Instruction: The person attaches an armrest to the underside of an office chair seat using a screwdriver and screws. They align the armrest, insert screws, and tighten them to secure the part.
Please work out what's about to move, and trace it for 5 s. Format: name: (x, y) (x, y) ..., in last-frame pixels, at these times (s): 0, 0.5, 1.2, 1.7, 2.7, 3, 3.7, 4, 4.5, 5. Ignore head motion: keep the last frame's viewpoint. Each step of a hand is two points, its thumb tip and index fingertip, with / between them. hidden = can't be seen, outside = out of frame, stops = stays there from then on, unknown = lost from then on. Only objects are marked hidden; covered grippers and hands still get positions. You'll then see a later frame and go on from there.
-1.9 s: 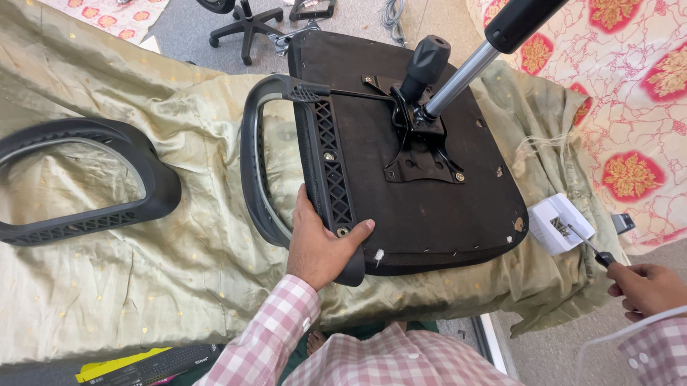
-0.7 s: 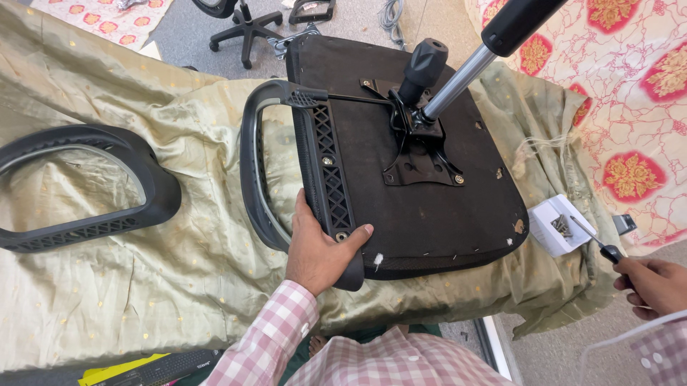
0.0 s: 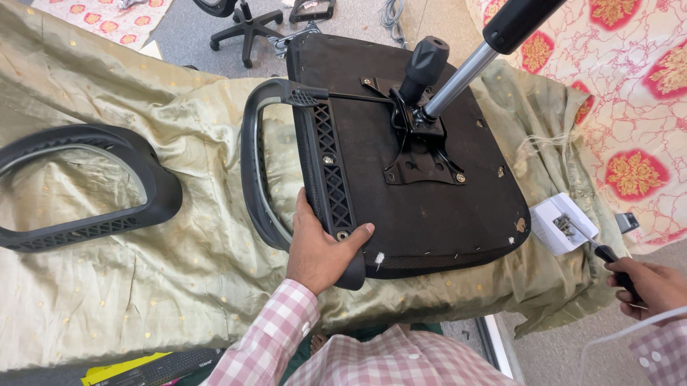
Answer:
black-handled screwdriver: (602, 251) (609, 255) (586, 247) (477, 220) (449, 194) (492, 192) (510, 209) (561, 199) (588, 213) (574, 207)
small metal screw: hidden hidden hidden (410, 181) (337, 139) (358, 151) (481, 217) (515, 214) hidden hidden
left hand: (369, 229)/(296, 192) (370, 228)/(296, 191) (373, 226)/(293, 178) (389, 206)/(366, 159) (319, 136)/(343, 124) (346, 149)/(365, 137) (479, 222)/(479, 212) (463, 219)/(466, 204) (438, 223)/(436, 217) (435, 225)/(434, 219)
right hand: (609, 265)/(611, 274) (616, 271)/(618, 276) (600, 263)/(593, 266) (499, 244)/(493, 238) (472, 229)/(459, 220) (477, 233)/(472, 209) (480, 226)/(481, 225) (533, 221)/(537, 221) (570, 229)/(583, 230) (558, 223)/(575, 218)

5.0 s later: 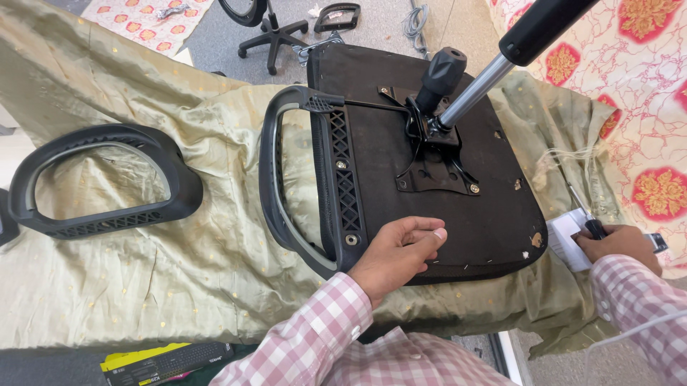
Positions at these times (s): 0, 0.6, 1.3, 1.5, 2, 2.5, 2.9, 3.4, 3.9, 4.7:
black-handled screwdriver: (593, 224) (618, 226) (501, 209) (487, 209) (587, 212) (471, 212) (433, 217) (412, 221) (400, 222) (387, 223)
small metal screw: hidden hidden hidden hidden hidden (449, 224) (417, 239) (389, 244) (379, 240) (368, 237)
left hand: (445, 233)/(444, 228) (444, 235)/(444, 229) (499, 196)/(504, 176) (487, 192)/(490, 172) (449, 230)/(442, 198) (466, 230)/(461, 217) (396, 247)/(372, 213) (386, 259)/(310, 209) (369, 251)/(318, 198) (357, 249)/(309, 196)
right hand: (575, 239)/(594, 235) (591, 232)/(602, 236) (506, 189)/(486, 196) (493, 187)/(470, 195) (569, 229)/(582, 226) (463, 230)/(461, 234) (422, 230)/(415, 232) (395, 239)/(393, 243) (390, 244)/(380, 240) (377, 240)/(366, 236)

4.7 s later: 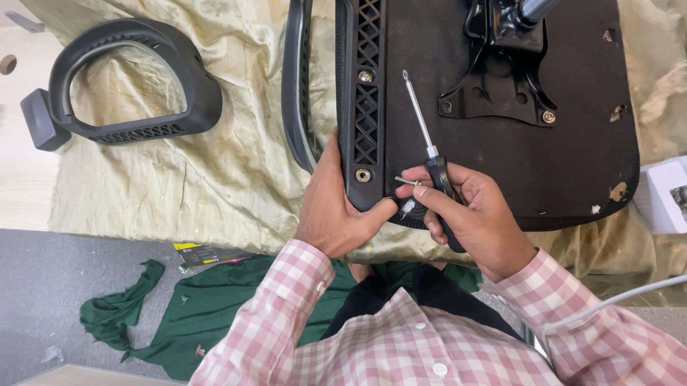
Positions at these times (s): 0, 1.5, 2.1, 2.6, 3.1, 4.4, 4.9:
black-handled screwdriver: (436, 165) (402, 157) (377, 174) (379, 183) (382, 171) (367, 181) (376, 187)
small metal screw: (408, 181) (372, 179) (357, 201) (354, 213) hidden hidden hidden
left hand: (390, 199)/(334, 123) (388, 220)/(332, 123) (391, 229)/(327, 128) (388, 231)/(320, 137) (391, 230)/(319, 138) (393, 230)/(321, 135) (391, 236)/(322, 140)
right hand: (419, 188)/(405, 179) (385, 183)/(375, 175) (363, 200)/(373, 188) (360, 217)/(364, 201) (353, 205)/(368, 198) (354, 210)/(376, 196) (361, 213)/(361, 200)

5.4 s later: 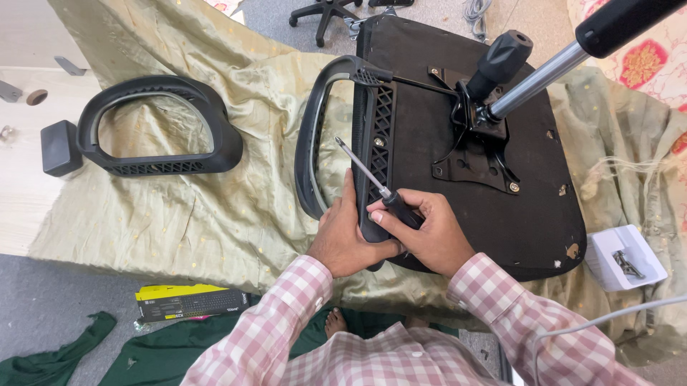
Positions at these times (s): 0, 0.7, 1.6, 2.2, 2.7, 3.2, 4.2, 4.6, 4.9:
black-handled screwdriver: (390, 198) (396, 195) (408, 194) (395, 202) (423, 200) (490, 157) (438, 151) (435, 156) (431, 160)
left hand: (398, 250)/(340, 172) (396, 250)/(340, 173) (397, 249)/(341, 173) (396, 252)/(340, 172) (383, 213)/(356, 147) (390, 216)/(381, 199) (386, 217)/(379, 206) (387, 220)/(381, 210) (388, 223)/(382, 211)
right hand: (376, 218)/(374, 215) (371, 221)/(379, 220) (381, 220)/(383, 211) (380, 223)/(373, 216) (440, 237)/(425, 206) (513, 154)/(549, 97) (484, 135)/(487, 85) (488, 87)/(472, 61) (484, 91)/(461, 79)

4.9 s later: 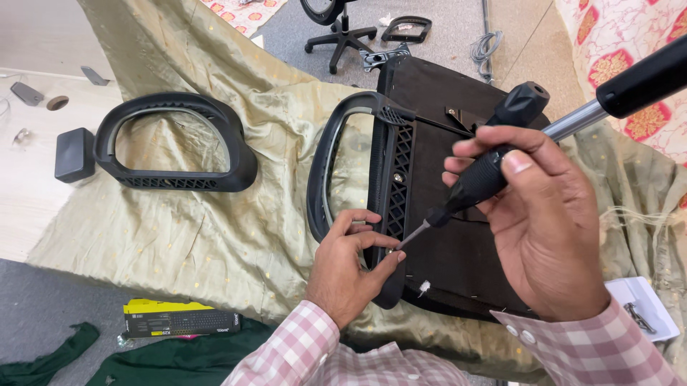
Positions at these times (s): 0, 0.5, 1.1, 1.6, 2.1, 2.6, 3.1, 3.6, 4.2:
right hand: (508, 147)/(485, 133) (532, 162)/(488, 145) (509, 156)/(473, 146) (523, 143)/(464, 139) (522, 143)/(463, 131) (522, 144)/(459, 135) (526, 153)/(473, 127) (529, 151)/(474, 133) (529, 156)/(474, 145)

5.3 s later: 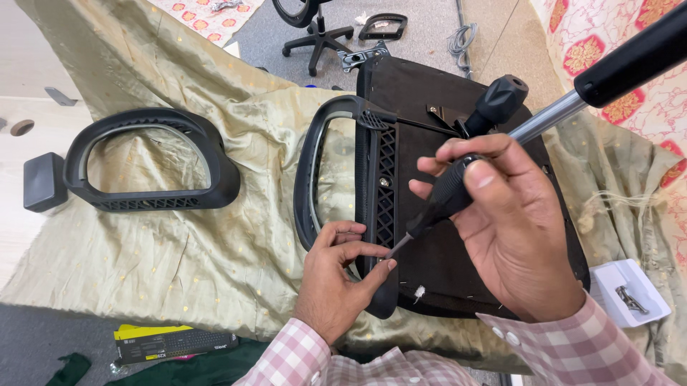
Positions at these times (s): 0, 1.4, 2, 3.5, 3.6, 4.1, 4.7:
black-handled screwdriver: (435, 209) (452, 203) (447, 203) (431, 199) (435, 197) (431, 211) (432, 203)
small metal screw: (386, 257) (387, 251) (388, 256) (389, 253) (386, 252) (378, 252) (376, 245)
left hand: (391, 267)/(386, 254) (421, 288)/(343, 218) (416, 268)/(359, 244) (415, 261)/(359, 242) (413, 256)/(358, 243) (413, 277)/(363, 220) (401, 265)/(350, 212)
right hand: (489, 168)/(463, 153) (492, 169)/(535, 147) (469, 194)/(513, 152) (461, 176)/(485, 137) (462, 190)/(453, 131) (475, 217)/(438, 205) (466, 211)/(449, 174)

